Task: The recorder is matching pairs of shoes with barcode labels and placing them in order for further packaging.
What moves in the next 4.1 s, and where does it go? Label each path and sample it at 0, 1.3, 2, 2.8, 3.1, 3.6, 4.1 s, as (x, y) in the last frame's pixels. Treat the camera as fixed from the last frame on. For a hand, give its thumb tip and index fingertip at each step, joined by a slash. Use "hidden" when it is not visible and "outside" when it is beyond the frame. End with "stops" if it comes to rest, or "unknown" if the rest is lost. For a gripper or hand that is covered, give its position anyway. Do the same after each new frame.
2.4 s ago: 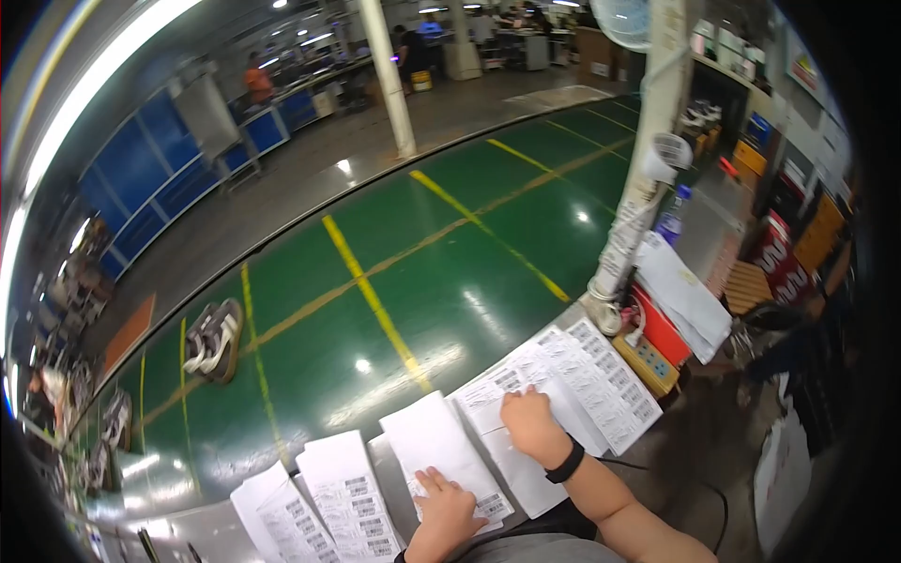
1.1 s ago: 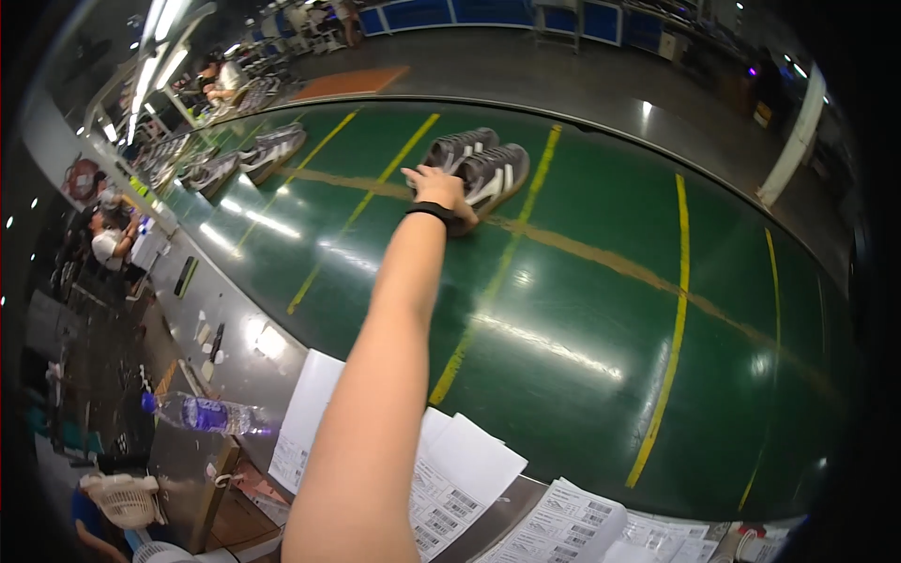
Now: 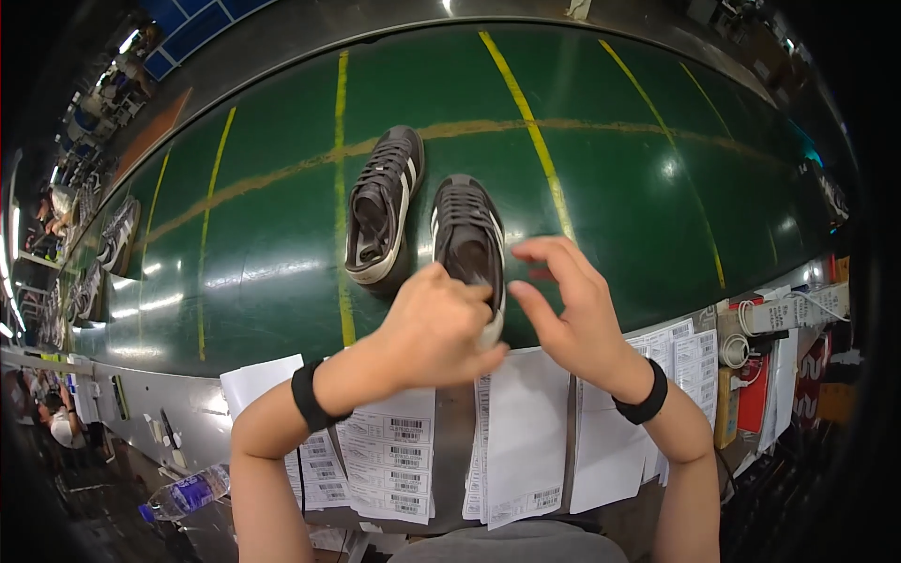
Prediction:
grey sneaker with white stripes: (467, 251) (539, 282) (544, 177) stops
grey sneaker with white stripes: (383, 207) (383, 207) (446, 328) (606, 210) stops
barcode label: (525, 504) hidden hidden hidden (513, 510) (512, 531) (548, 538)
mostly blank white backing sheet: (525, 436) (525, 436) (522, 436) (518, 435) (510, 436) (498, 464) (485, 441)
left hand: (493, 350)/(466, 334) (437, 307)/(418, 265) (496, 485)/(461, 467) (479, 453)/(459, 398) (491, 455)/(455, 399) (480, 472)/(463, 423) (478, 476)/(471, 454)
right hand: (511, 285)/(514, 266) (564, 206)/(558, 191) (458, 290)/(468, 290) (538, 454)/(545, 421) (525, 457)/(532, 424) (544, 469)/(552, 435) (575, 470)/(590, 448)

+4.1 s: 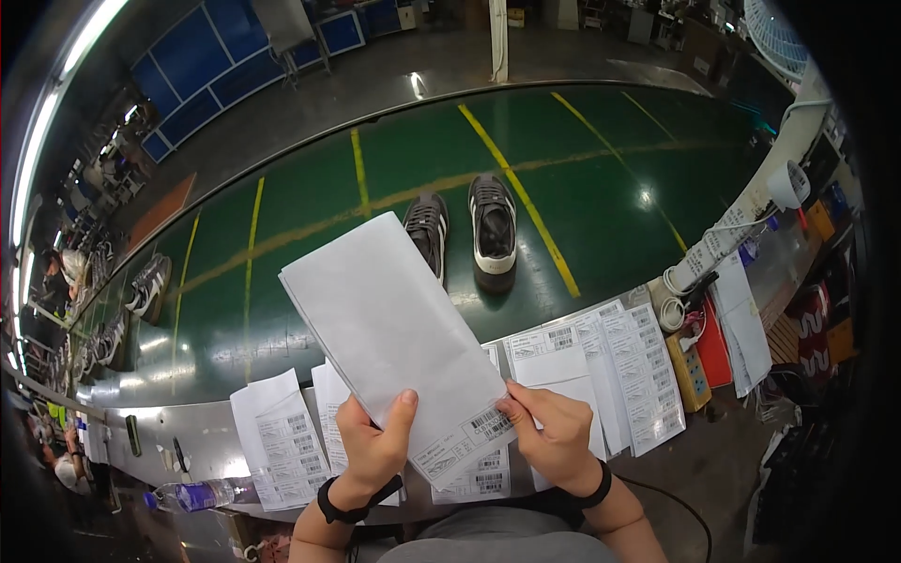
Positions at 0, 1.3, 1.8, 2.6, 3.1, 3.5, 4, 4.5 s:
barcode label: (466, 439) (588, 364) (522, 198) (626, 185) stops
mostly blank white backing sheet: (394, 338) (448, 239) (367, 364) (516, 236) (473, 271) (542, 255) (647, 163) (632, 227)
full sheet of barcode labels: hidden hidden hidden hidden hidden (450, 383) (349, 346) (474, 408)
left hand: (407, 392)/(405, 382) (436, 282)/(435, 286) (343, 389)/(353, 386) (447, 326)/(455, 359) (454, 293)/(452, 271) (405, 320)/(424, 297) (339, 357)/(375, 339) (437, 418)/(409, 369)
right hand: (500, 405)/(507, 383) (644, 359)/(646, 348) (520, 206)/(549, 196) (536, 352)/(586, 232) (534, 344)/(542, 270) (560, 331)/(560, 274) (628, 276)/(644, 272) (556, 355)/(586, 331)

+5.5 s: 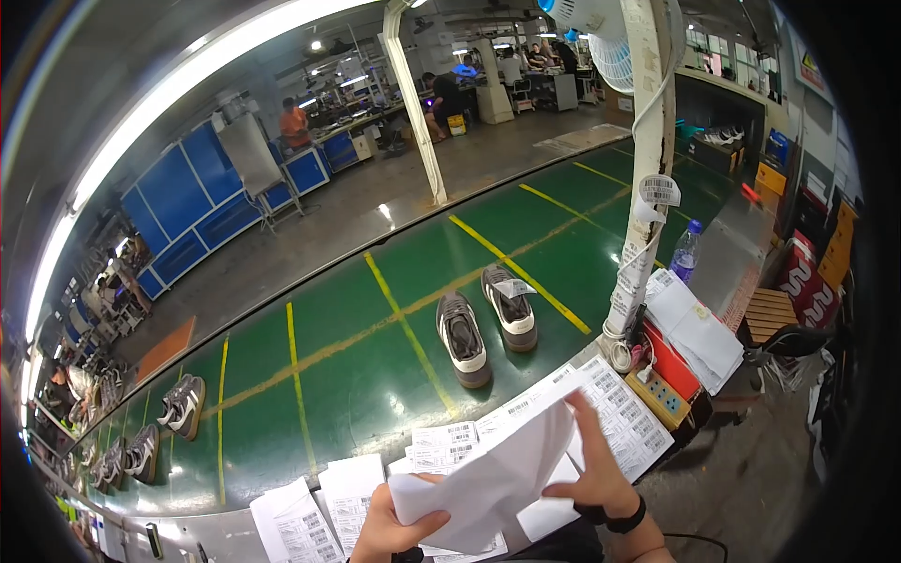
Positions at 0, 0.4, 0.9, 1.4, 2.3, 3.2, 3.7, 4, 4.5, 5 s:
mostly blank white backing sheet: (486, 472) (515, 486) (663, 482) (723, 472) hidden hidden hidden hidden hidden hidden
left hand: (449, 520)/(440, 489) (444, 512)/(438, 477) (381, 463)/(384, 457) (393, 459)/(396, 460) (433, 522)/(431, 492) (445, 534)/(430, 496) (456, 545)/(432, 511) (458, 543)/(434, 513) (471, 540)/(452, 526) (475, 536)/(457, 522)
right hand: (532, 500)/(563, 399) (602, 457)/(598, 447) (740, 456)/(737, 457) (748, 472)/(745, 483) (668, 433)/(673, 428) (548, 496)/(552, 468) (545, 510)/(540, 472) stops

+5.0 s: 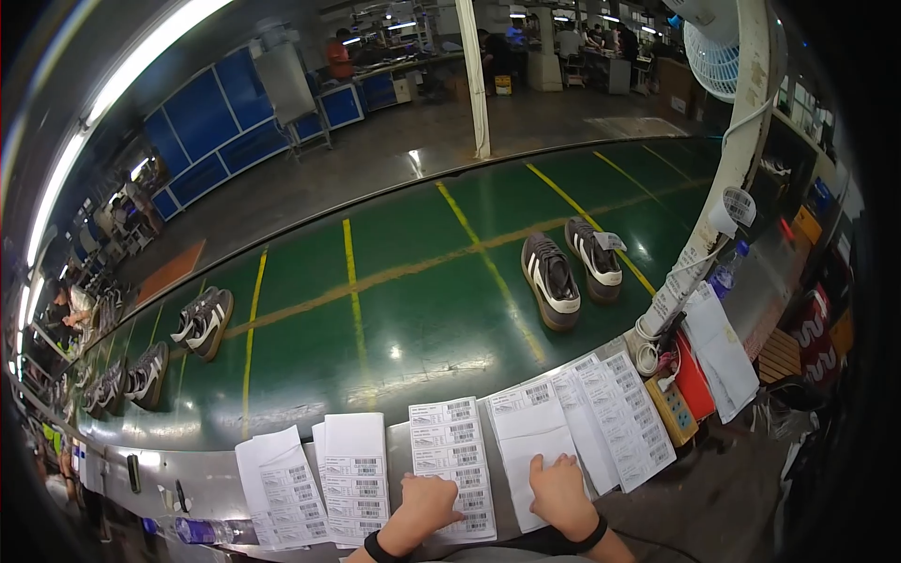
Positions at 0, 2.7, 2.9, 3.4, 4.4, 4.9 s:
grey sneaker with white stripes: (213, 324) (240, 307) (241, 306) (292, 319) (412, 306) (437, 327)
grey sneaker with white stripes: (196, 315) (196, 315) (199, 308) (253, 355) (356, 338) (356, 338)
left hand: (458, 518)/(442, 500) (243, 348)/(222, 333) (251, 350)/(233, 337) (317, 317)/(305, 323) (426, 355)/(414, 337) (462, 382)/(442, 372)
right hand: (539, 501)/(542, 458) (582, 441)/(595, 423) (567, 447)/(577, 421) (558, 453)/(568, 424) (563, 454)/(559, 404) (462, 341)/(463, 322)

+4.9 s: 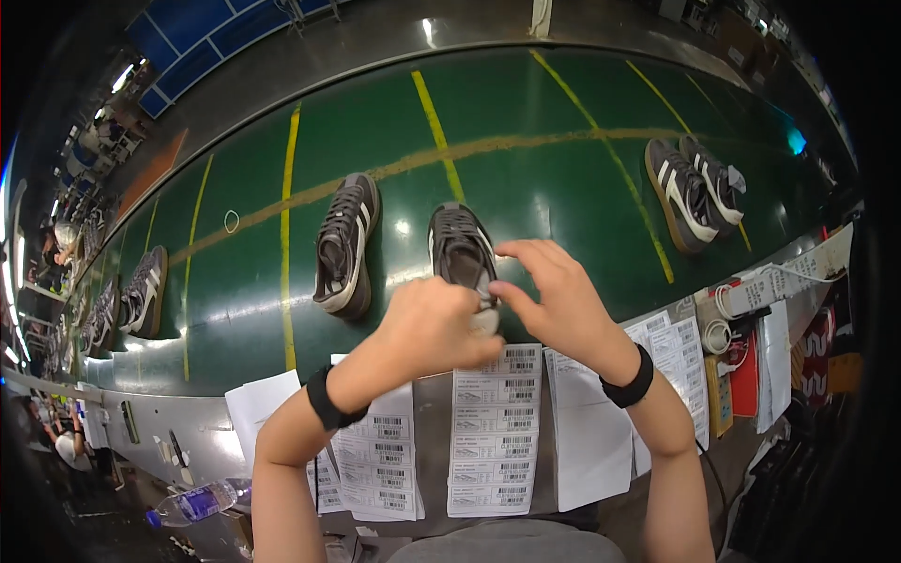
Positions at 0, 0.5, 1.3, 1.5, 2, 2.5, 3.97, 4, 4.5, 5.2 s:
grey sneaker with white stripes: (711, 183) (711, 183) (711, 183) (711, 183) (707, 161) (664, 188) (625, 211) stops
grey sneaker with white stripes: (680, 194) (680, 194) (680, 194) (695, 187) (684, 194) (609, 186) (581, 241) (572, 231) (578, 212) (573, 216)
grey sneaker with white stripes: (463, 260) (500, 361) (473, 281) (468, 234) (435, 241) (382, 224) (382, 224) (382, 224) (382, 224) (385, 217)
grey sneaker with white stripes: (346, 243) (346, 243) (346, 243) (346, 243) (361, 228) (342, 213) stops
barcode label: (736, 179) (736, 179) (736, 179) (736, 179) (736, 179) (736, 179) (736, 179) (736, 179) (661, 254) (641, 187)
left hand: (492, 341)/(463, 321) (524, 449)/(486, 422) (472, 385)/(443, 361) (441, 322)/(426, 292) (388, 319)/(365, 294) (463, 300)/(460, 237) (545, 354)/(543, 299) (544, 329)/(544, 274) (558, 297)/(572, 244) (376, 279)/(355, 263)
right hand: (500, 286)/(502, 255) (494, 301)/(492, 302) (530, 202)/(528, 206) (679, 169)/(696, 174) (711, 213)/(729, 200) (623, 201)/(637, 202) (601, 300)/(617, 271) (606, 299)/(626, 269) (696, 267)/(694, 272) (636, 185)/(657, 155)

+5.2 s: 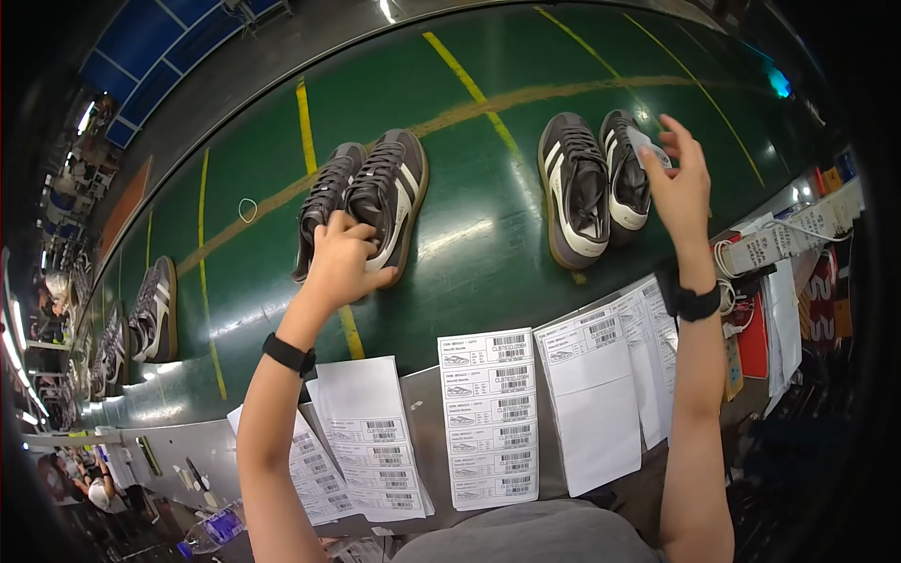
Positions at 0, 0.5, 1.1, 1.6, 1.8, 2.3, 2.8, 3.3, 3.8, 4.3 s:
grey sneaker with white stripes: (386, 201) (493, 356) (508, 196) (533, 183) stops
grey sneaker with white stripes: (325, 201) (325, 201) (325, 201) (350, 200) (382, 282) (412, 356) (435, 289) (436, 229) stops
barcode label: (648, 149) (684, 147) stops
half-used sheet of barcode labels: (369, 439) (369, 439) (369, 439) (369, 439) (369, 439) (369, 439) (369, 439) (368, 426) (373, 460) (404, 475)
left hand: (385, 265)/(361, 252) (530, 472)/(493, 462) (425, 310)/(423, 254) (352, 272)/(334, 254) (440, 370)/(406, 358) (467, 484)/(438, 462) (410, 424)/(394, 398) (378, 467)/(336, 453) (400, 518)/(393, 498) (452, 546)/(443, 530)
right hand: (644, 148)/(663, 116) (482, 309)/(480, 316) (518, 204)/(528, 201) (407, 222)/(408, 218) (402, 298)/(395, 264) (421, 318)/(427, 315) (422, 228)/(425, 224) (475, 396)/(472, 358) (378, 548)/(387, 519) outside

